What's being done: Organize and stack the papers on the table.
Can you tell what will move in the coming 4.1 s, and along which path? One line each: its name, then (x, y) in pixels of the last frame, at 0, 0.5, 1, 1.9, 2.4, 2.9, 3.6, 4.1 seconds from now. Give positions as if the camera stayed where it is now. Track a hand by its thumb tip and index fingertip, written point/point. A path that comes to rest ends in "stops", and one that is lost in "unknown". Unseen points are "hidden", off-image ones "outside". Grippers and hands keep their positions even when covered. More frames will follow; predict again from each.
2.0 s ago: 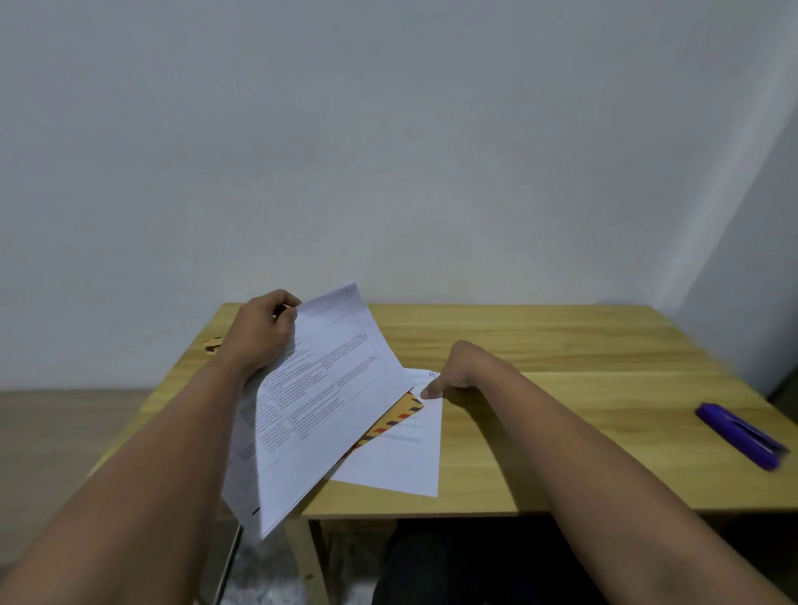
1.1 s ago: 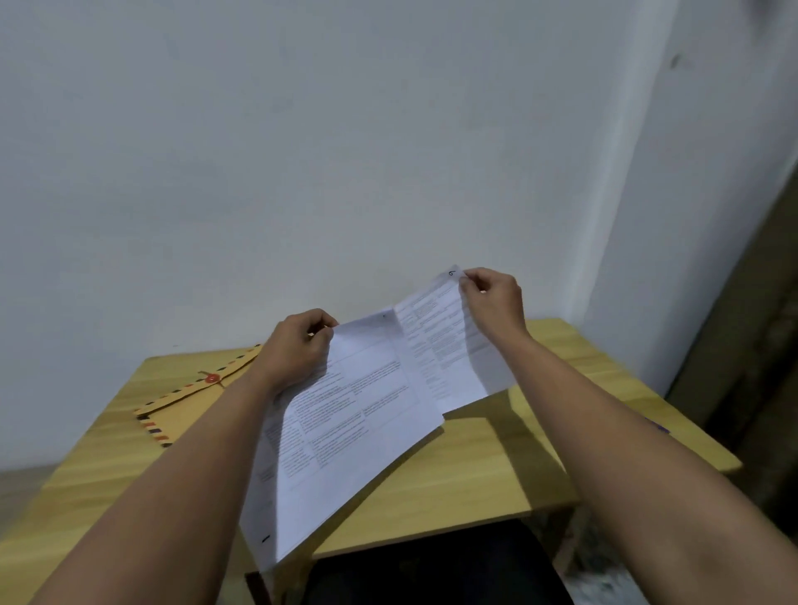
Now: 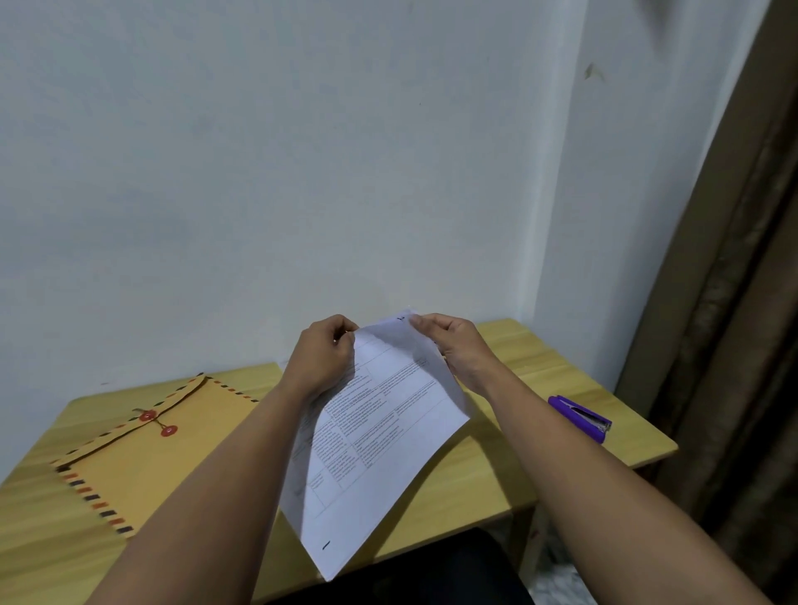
stack of printed white papers: (368, 430) (374, 405) (374, 367) (387, 436) (389, 438) (386, 434) stops
left hand: (345, 336)/(359, 342) (365, 329)/(364, 338) (372, 308)/(355, 313) (377, 388)/(376, 386) (378, 388)/(377, 380) (367, 379)/(376, 381) (386, 367)/(389, 374) (398, 356)/(401, 364)
right hand: (409, 320)/(403, 329) (421, 323)/(417, 322) (438, 302)/(434, 300) (437, 362)/(437, 365) (439, 364)/(440, 365) (445, 373)/(434, 358) (446, 375)/(427, 352) (448, 377)/(441, 350)

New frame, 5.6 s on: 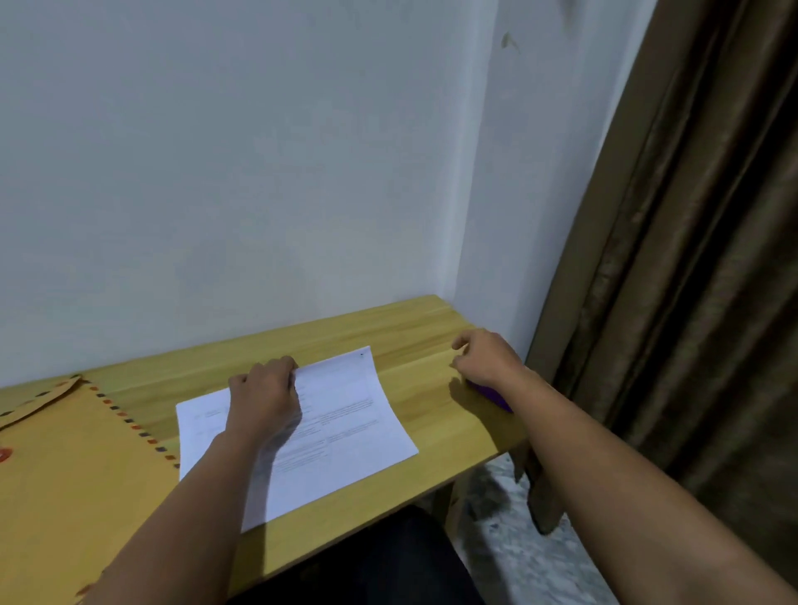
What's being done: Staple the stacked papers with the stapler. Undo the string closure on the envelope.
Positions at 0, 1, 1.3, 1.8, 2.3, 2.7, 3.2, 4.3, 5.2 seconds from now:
stack of printed white papers: (303, 430) (298, 437) (305, 432) (306, 432) (307, 431) (306, 432) (306, 432) (338, 415) (338, 415)
purple stapler: (490, 394) (420, 368) (410, 362) (388, 366) (383, 362) (381, 361) (381, 359) (447, 367) (447, 367)
yellow string-tie envelope: (62, 493) (62, 493) (62, 493) (62, 493) (62, 493) (62, 493) (62, 493) outside outside
left hand: (281, 382)/(290, 380) (291, 390)/(298, 383) (291, 387)/(296, 384) (292, 385)/(297, 384) (293, 384)/(297, 385) (294, 385)/(298, 386) (294, 385)/(298, 385) (139, 399)/(134, 388) (34, 477)/(23, 446)
right hand: (458, 361)/(455, 348) (409, 377)/(418, 357) (397, 370)/(406, 372) (368, 384)/(378, 371) (363, 374)/(371, 367) (360, 373)/(374, 369) (360, 370)/(380, 371) (295, 350)/(307, 340) (105, 458)/(127, 447)

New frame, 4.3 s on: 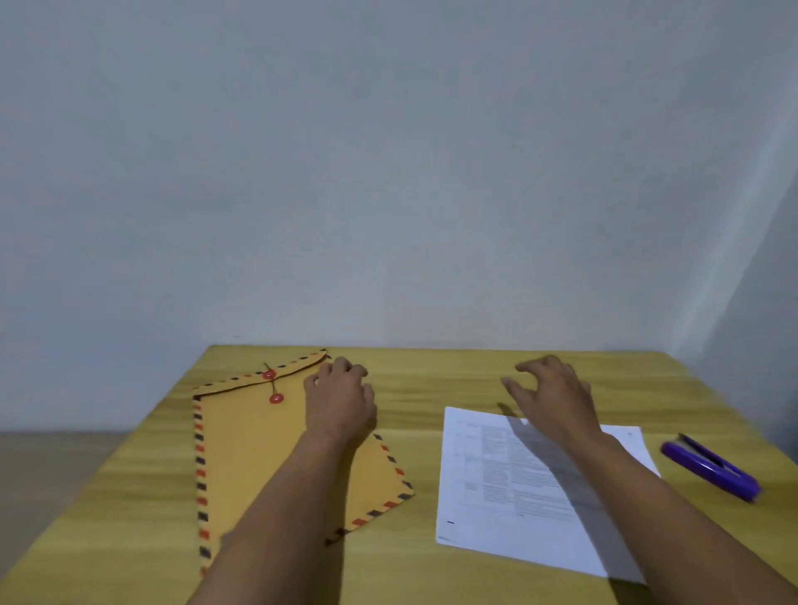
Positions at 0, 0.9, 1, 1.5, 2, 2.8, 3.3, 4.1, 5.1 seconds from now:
yellow string-tie envelope: (281, 455) (304, 477) (306, 476) (306, 466) stops
left hand: (366, 386)/(362, 374) (296, 425)/(290, 396) (294, 411)/(285, 381) (291, 394)/(283, 366) (277, 386)/(283, 366) stops
right hand: (504, 381)/(514, 372) (342, 429)/(355, 426) (330, 412)/(341, 411) (310, 369)/(327, 370) (313, 354)/(315, 361) (326, 351)/(329, 352) (316, 394)/(323, 387) (318, 387)/(317, 395) (319, 339)/(315, 344)

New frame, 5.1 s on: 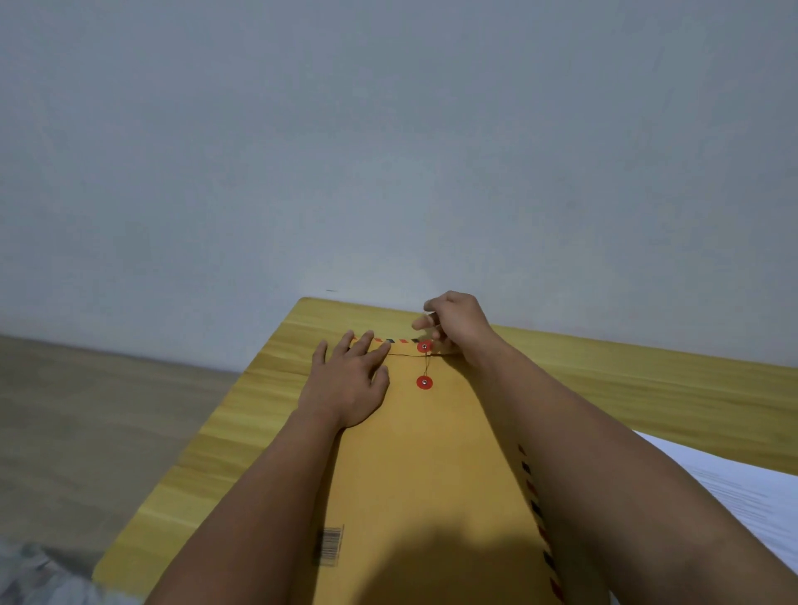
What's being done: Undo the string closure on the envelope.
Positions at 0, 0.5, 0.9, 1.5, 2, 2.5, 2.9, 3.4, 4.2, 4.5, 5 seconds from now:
yellow string-tie envelope: (424, 472) (423, 469) (421, 470) (424, 461) (391, 466) (363, 476) (371, 493) (370, 481) (375, 426) (380, 416) (386, 407)
left hand: (384, 365)/(388, 338) (384, 366)/(388, 337) (384, 365)/(388, 337) (388, 366)/(385, 323) (421, 383)/(401, 314) (543, 412)/(462, 371) (553, 429)/(481, 377) (544, 441)/(494, 387) (490, 425)/(492, 373) (503, 453)/(494, 400) (511, 414)/(497, 398)
right hand: (433, 310)/(428, 314) (439, 360)/(453, 364) (429, 394)/(441, 387) (422, 340)/(430, 310) (499, 351)/(505, 363) (550, 403)/(545, 376) (559, 424)/(557, 400) (575, 430)/(552, 408) (537, 438)/(514, 411) (531, 432)/(521, 401) outside

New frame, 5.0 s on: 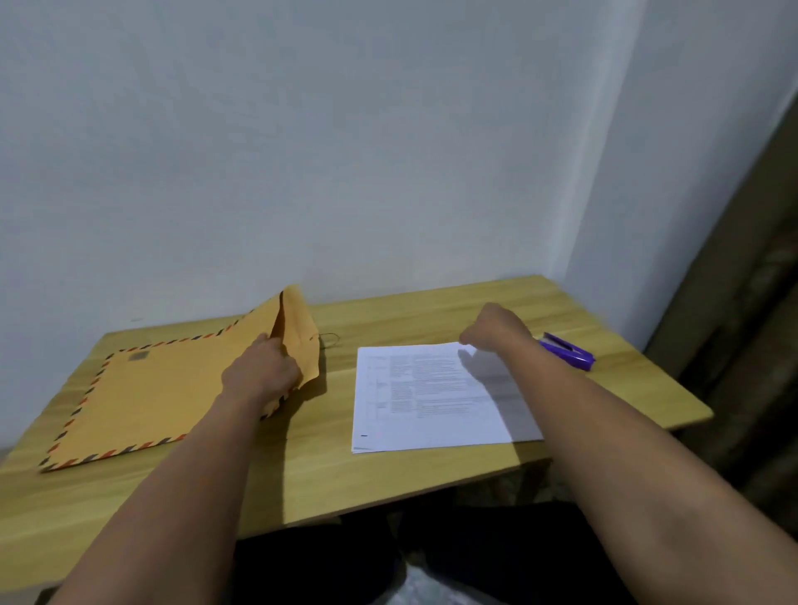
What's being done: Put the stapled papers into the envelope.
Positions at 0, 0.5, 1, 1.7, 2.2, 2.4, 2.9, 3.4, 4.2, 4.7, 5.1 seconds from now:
stack of printed white papers: (449, 397) (447, 392) (452, 370) (387, 296) (387, 286) (390, 283) (379, 284) (372, 318) (322, 333) (311, 334) (304, 341)
yellow string-tie envelope: (181, 387) (179, 386) (184, 385) (180, 381) (185, 379) (187, 379) (186, 378) (181, 377) (193, 373) (185, 372) (179, 374)
left hand: (287, 360)/(282, 355) (286, 358)/(280, 355) (288, 362)/(283, 338) (290, 371)/(286, 341) (296, 374)/(291, 340) (298, 377)/(292, 341) (302, 384)/(295, 348) (301, 384)/(292, 342) (295, 359)/(289, 328) (285, 356)/(280, 327) (279, 362)/(277, 333)
right hand: (466, 342)/(478, 342) (477, 366)/(517, 361) (516, 313)/(496, 302) (467, 247)/(450, 222) (459, 242)/(443, 217) (469, 247)/(455, 220) (461, 245)/(449, 220) (453, 274)/(442, 247) (341, 315)/(352, 264) (343, 329)/(328, 318) (333, 345)/(327, 326)

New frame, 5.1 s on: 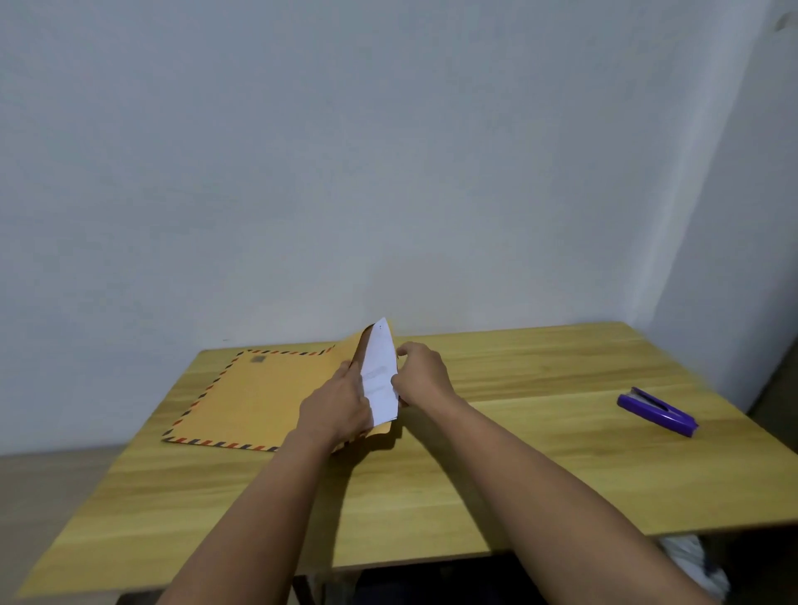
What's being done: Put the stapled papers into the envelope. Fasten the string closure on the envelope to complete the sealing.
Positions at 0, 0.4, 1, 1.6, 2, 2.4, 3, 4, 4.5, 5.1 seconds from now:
yellow string-tie envelope: (268, 397) (275, 391) (282, 401) (385, 465) (373, 464) (390, 463) stops
left hand: (357, 394)/(355, 364) (368, 388)/(364, 341) (368, 384)/(365, 332) (371, 398)/(364, 353) (361, 385)/(340, 354) (354, 383)/(329, 357) (361, 386)/(360, 356) stops
right hand: (409, 381)/(402, 361) (383, 389)/(377, 390) (390, 380)/(404, 367) (449, 362)/(436, 367) (379, 355)/(378, 350) (411, 368)/(406, 372) (408, 352)/(404, 358) (387, 349)/(392, 347) (395, 330)/(399, 330) (408, 313)/(402, 302)

